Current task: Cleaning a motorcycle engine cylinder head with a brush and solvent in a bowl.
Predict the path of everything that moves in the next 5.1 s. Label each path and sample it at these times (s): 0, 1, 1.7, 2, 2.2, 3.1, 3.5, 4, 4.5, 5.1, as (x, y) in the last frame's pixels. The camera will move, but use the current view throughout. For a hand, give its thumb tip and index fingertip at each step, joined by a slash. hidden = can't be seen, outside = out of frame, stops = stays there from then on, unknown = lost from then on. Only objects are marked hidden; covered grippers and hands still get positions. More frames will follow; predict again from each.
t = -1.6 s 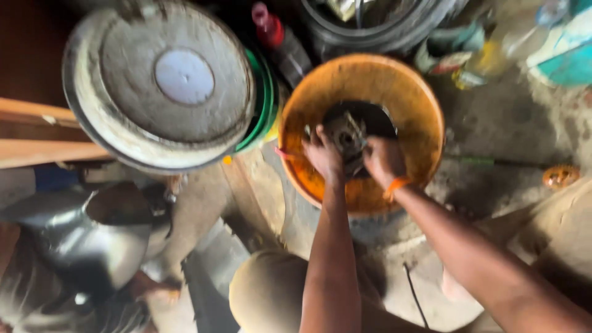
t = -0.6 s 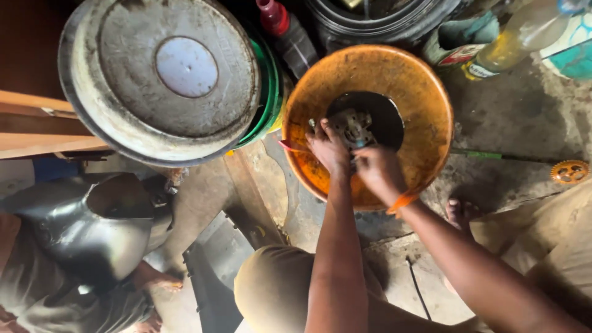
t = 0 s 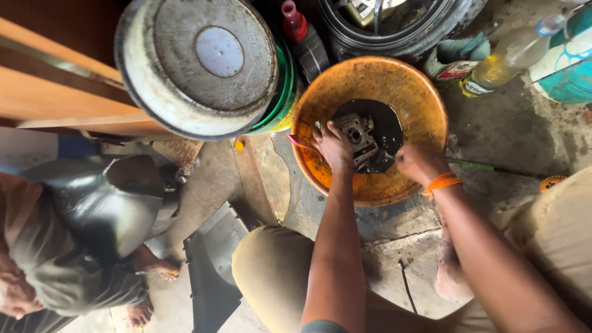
metal engine cylinder head: (354, 138) (341, 155) (352, 144) (353, 148) (362, 155) (345, 130) (349, 130) (349, 122) (361, 123) (377, 133)
light blue toothbrush: hidden (404, 153) (367, 135) (362, 140) (362, 137) (364, 141) (351, 158) (335, 122) (361, 131) (399, 143)
left hand: (331, 124)/(322, 120) (335, 166)/(331, 159) (336, 147)/(323, 152) (338, 131)/(320, 151) (346, 135)/(330, 158) (334, 141)/(329, 140) (335, 142)/(334, 139) (340, 139)/(338, 138) (368, 133)/(320, 120) (383, 157)/(357, 131)
right hand: (401, 164)/(400, 160) (422, 156)/(410, 151) (380, 143)/(377, 136) (375, 146)/(371, 139) (373, 144)/(373, 137) (378, 149)/(379, 144) (366, 166)/(359, 155) (359, 149)/(361, 150) (426, 153)/(427, 150) (414, 145)/(411, 143)

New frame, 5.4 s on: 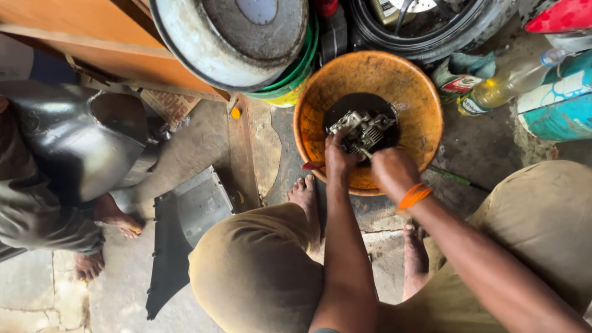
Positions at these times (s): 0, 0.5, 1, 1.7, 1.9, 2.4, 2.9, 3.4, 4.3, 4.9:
metal engine cylinder head: (362, 130) (362, 129) (363, 129) (370, 140) (368, 136) (365, 138) (368, 136) stops
light blue toothbrush: (367, 154) (364, 154) (365, 160) (367, 168) (366, 158) (368, 158) (371, 157) (371, 158) (356, 144) (398, 170)
left hand: (364, 157)/(347, 126) (367, 153)/(350, 125) (366, 154)/(352, 127) (362, 150)/(360, 131) (352, 137)/(349, 124) (346, 133)/(343, 138) (337, 133)/(348, 133) (337, 144)/(354, 128) (335, 136)/(351, 126) (335, 131)/(352, 122)
right hand: (379, 158)/(379, 163) (375, 162)/(377, 166) (374, 163)/(377, 171) (375, 166)/(379, 168) (377, 167)/(381, 168) (394, 176)/(392, 179) (384, 165)/(386, 167) (379, 165)/(385, 168) (372, 147)/(378, 153) (417, 168)/(417, 166)

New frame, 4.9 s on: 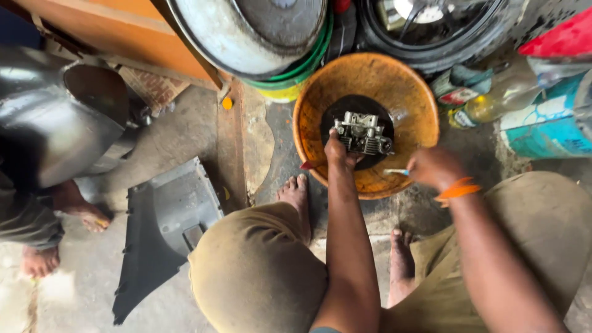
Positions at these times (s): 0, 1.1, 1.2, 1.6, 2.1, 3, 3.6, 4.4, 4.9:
metal engine cylinder head: (363, 134) (366, 116) (366, 121) (355, 133) (353, 128) (359, 123) (362, 131) (361, 133) (361, 138)
light blue toothbrush: (399, 171) (377, 168) stops
paintbrush with red-tipped orange handle: (312, 166) (407, 127) (418, 112) (399, 113) (369, 133) (367, 132) (378, 132) (371, 138) (364, 126)
left hand: (333, 129)/(350, 123) (353, 115)/(340, 113) (352, 116)/(339, 113) (337, 118)/(331, 113) (339, 118)/(335, 113) (346, 115)/(340, 107) (349, 114)/(345, 107) (351, 118)/(348, 110) (349, 122)/(345, 115)
right hand: (413, 171)/(412, 170) (395, 136)/(400, 129) (406, 117)/(411, 109) (391, 117)/(392, 110) (363, 141)/(360, 133) (363, 143)/(364, 132) (369, 135)/(369, 126) (361, 140)/(358, 134) (357, 130)/(361, 124)

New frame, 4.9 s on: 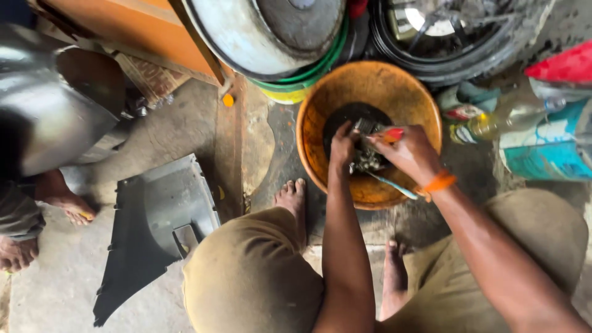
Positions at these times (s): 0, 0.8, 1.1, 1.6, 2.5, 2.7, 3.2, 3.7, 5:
paintbrush with red-tipped orange handle: (382, 136) (388, 138) (390, 132) (391, 136) (395, 150) (388, 152) (400, 143) (401, 140) (399, 161)
right hand: (373, 139)/(377, 133) (373, 142)/(379, 138) (377, 135)/(381, 129) (380, 139)/(382, 134) (381, 148)/(382, 140) (374, 158)/(372, 150) (382, 145)/(383, 142) (387, 140)/(386, 138) (387, 157)/(387, 154)

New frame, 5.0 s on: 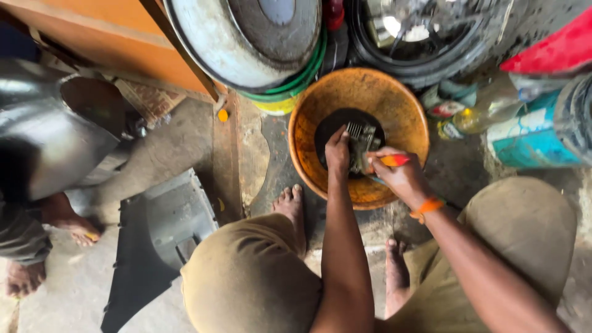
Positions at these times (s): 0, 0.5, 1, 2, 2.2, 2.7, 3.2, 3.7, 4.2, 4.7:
paintbrush with red-tipped orange handle: (385, 161) (382, 165) (388, 150) (374, 161) (373, 141) (372, 160) (369, 145) (374, 167) (381, 179) (380, 189)
left hand: (346, 133)/(344, 127) (349, 134)/(346, 128) (348, 134)/(345, 129) (346, 134)/(345, 127) (343, 135)/(342, 129) (341, 134)/(341, 128) (339, 135)/(339, 128) (336, 133)/(336, 127) stops
right hand: (372, 158)/(372, 155) (375, 159)/(377, 155) (379, 152)/(382, 148) (365, 157)/(366, 154) (365, 146)/(368, 140) (357, 159)/(360, 153) (358, 148)/(357, 143) (364, 169)/(365, 165) (375, 172)/(378, 166) (376, 182)/(377, 177)

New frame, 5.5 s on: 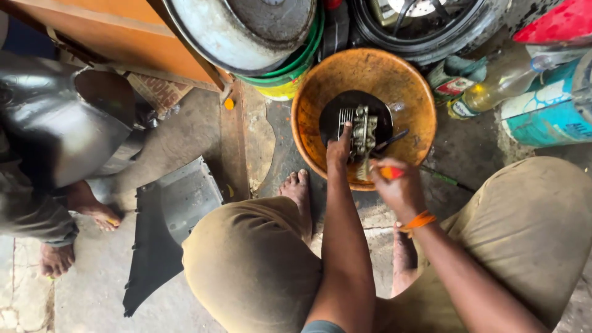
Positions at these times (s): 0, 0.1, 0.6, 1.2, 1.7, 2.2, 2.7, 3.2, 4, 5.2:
metal engine cylinder head: (358, 130) (356, 123) (357, 112) (354, 111) (350, 112) (353, 110) (364, 112) (369, 113) (369, 123) (354, 114)
paintbrush with red-tipped orange handle: (382, 171) (391, 158) (375, 155) (333, 152) (299, 151) stops
dark blue toothbrush: (392, 140) (392, 140) (392, 140) (392, 140) (364, 131) (326, 132) (337, 133) (335, 134) (348, 143) (345, 119)
left hand: (349, 124)/(338, 137) (347, 123)/(341, 137) (344, 119)/(360, 131) (342, 115)/(353, 127) (332, 117)/(351, 122) (336, 119)/(353, 120) (358, 126)/(361, 131) (356, 136)/(362, 139) (354, 122)/(346, 135) (372, 141)/(334, 115)
right hand: (374, 165)/(375, 161) (377, 157)/(378, 153) (371, 160)/(373, 155) (384, 157)/(373, 144) (391, 136)/(391, 139) (374, 150)/(373, 148) (364, 153)/(369, 160) (364, 150)/(369, 156) (366, 160)/(371, 167) (372, 138)/(371, 134)

